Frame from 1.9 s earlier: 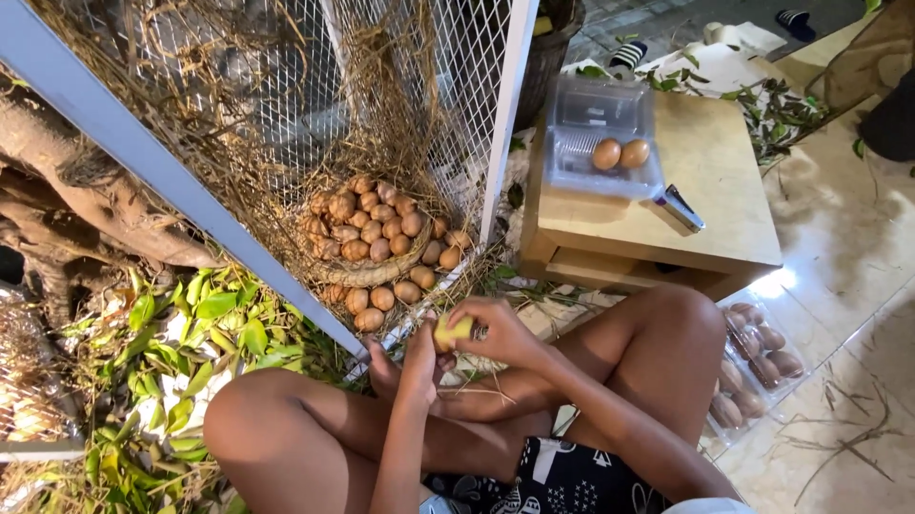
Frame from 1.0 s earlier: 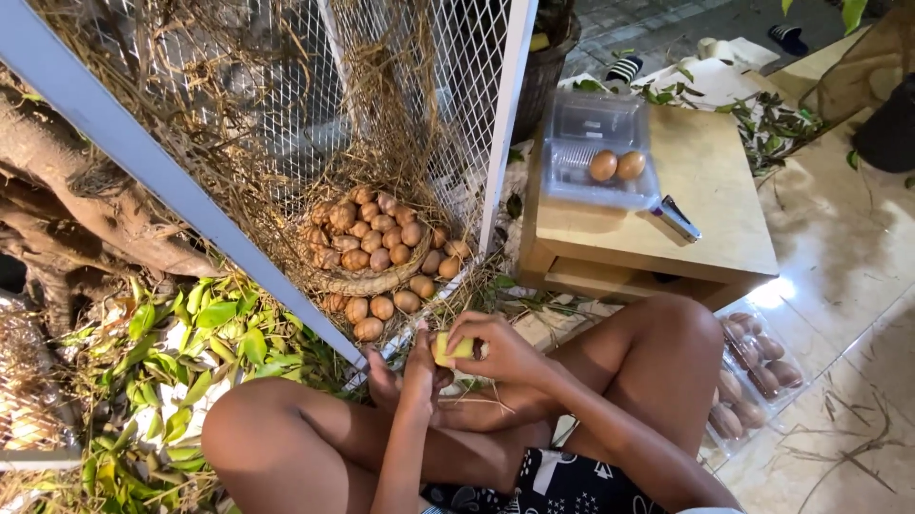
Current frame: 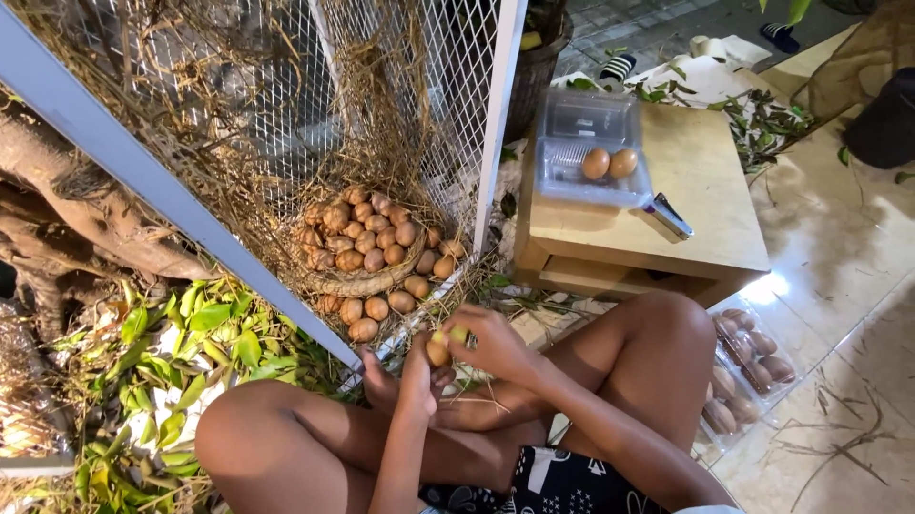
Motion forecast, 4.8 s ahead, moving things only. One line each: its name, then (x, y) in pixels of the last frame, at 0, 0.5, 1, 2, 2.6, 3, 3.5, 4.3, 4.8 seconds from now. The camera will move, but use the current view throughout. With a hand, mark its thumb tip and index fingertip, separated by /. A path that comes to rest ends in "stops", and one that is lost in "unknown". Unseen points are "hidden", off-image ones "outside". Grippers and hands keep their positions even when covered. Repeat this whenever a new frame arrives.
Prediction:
brown egg: (437, 351) (442, 347) (443, 348) (442, 352) (438, 348) (429, 350) (436, 339) (428, 330) (425, 334)
small yellow sponge: (453, 336) (457, 330) (458, 335) (456, 339) (444, 334) (444, 345) (442, 324) stops
left hand: (432, 330)/(446, 341) (432, 323)/(444, 334) (433, 327)/(449, 344) (425, 324)/(444, 340) (418, 334)/(435, 340) (422, 337)/(436, 343) (423, 323)/(439, 329) (410, 319)/(425, 325) (402, 321)/(421, 325)
right hand: (448, 345)/(444, 338) (452, 337)/(447, 330) (450, 348)/(445, 343) (448, 355)/(443, 349) (445, 337)/(429, 329) (437, 347)/(424, 338) (442, 331)/(431, 322) (440, 321)/(430, 314) (438, 324)/(428, 314)

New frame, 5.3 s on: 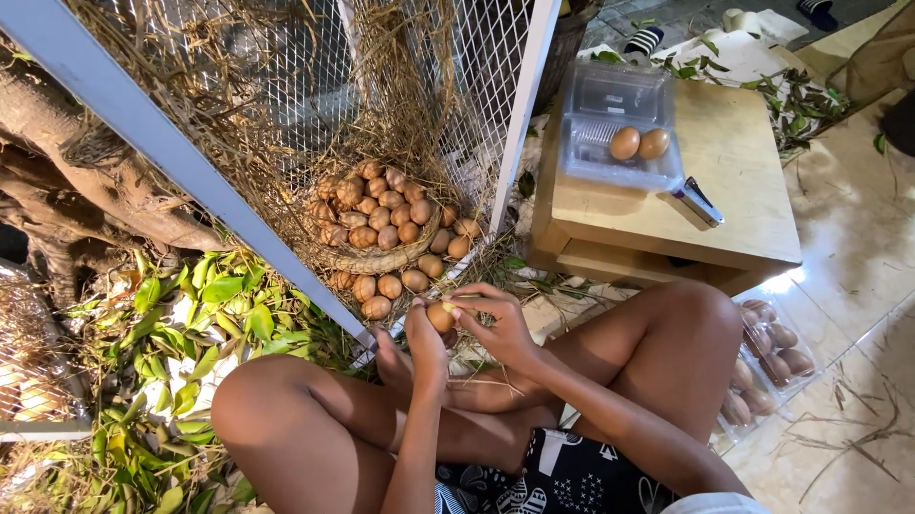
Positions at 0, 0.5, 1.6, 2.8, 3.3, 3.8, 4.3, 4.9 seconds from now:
right hand: (453, 309)/(445, 298) (458, 307)/(444, 301) (447, 320)/(434, 305) (454, 314)/(443, 305) (459, 308)/(446, 305) (453, 312)/(445, 308) (447, 326)/(435, 313) (445, 326)/(431, 319)

